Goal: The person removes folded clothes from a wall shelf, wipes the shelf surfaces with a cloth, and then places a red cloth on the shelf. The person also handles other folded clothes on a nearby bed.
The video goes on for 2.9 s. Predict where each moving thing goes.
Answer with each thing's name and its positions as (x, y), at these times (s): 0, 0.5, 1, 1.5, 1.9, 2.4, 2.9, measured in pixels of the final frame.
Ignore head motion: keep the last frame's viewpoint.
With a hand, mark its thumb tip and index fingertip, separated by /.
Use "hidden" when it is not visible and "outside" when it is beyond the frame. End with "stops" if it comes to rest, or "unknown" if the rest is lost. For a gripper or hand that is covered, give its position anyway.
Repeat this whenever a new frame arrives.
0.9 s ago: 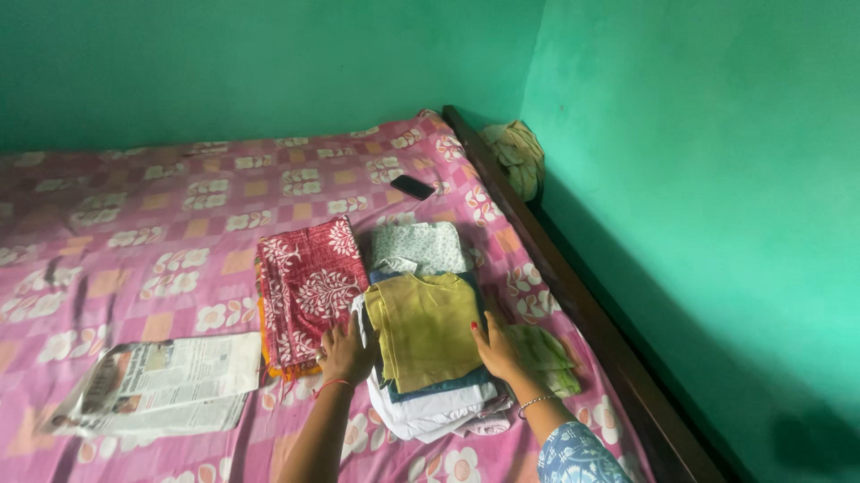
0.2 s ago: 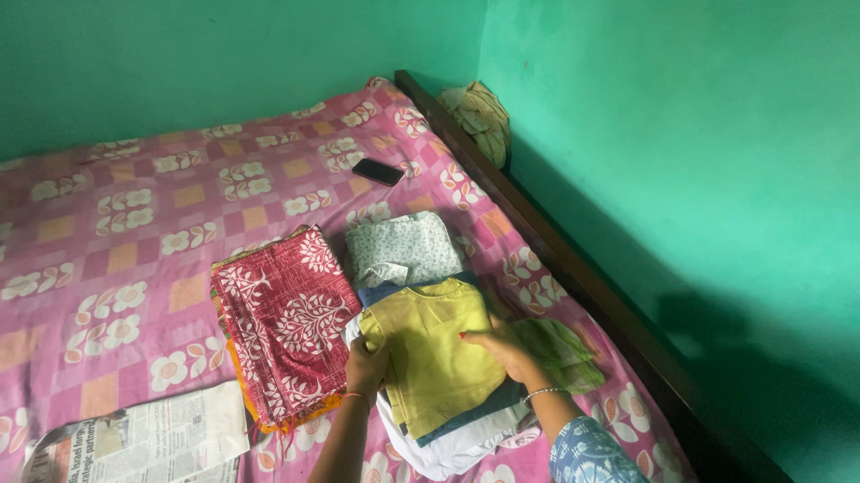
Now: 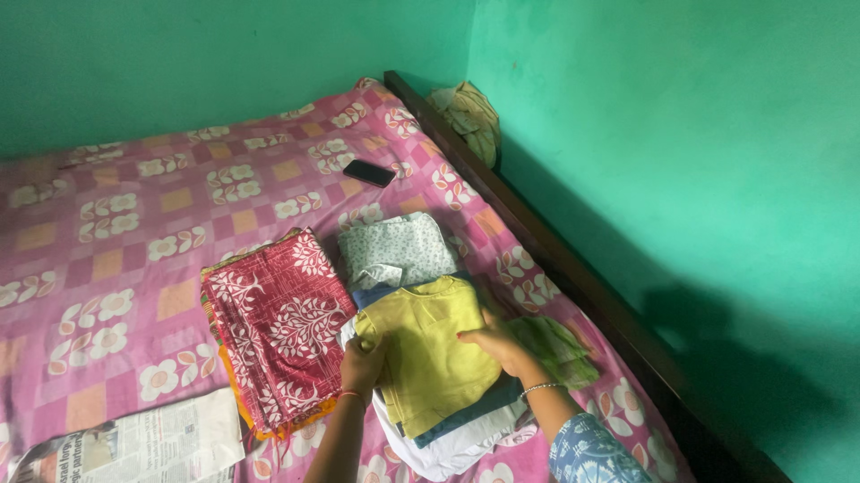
folded yellow-green garment: (427, 349) (432, 343) (542, 347) outside outside outside outside
left hand: (389, 334)/(369, 341) (390, 320)/(389, 320) (473, 309)/(503, 302) outside outside outside outside
right hand: (459, 335)/(462, 310) (475, 313)/(468, 310) (609, 342)/(591, 335) outside outside outside unknown

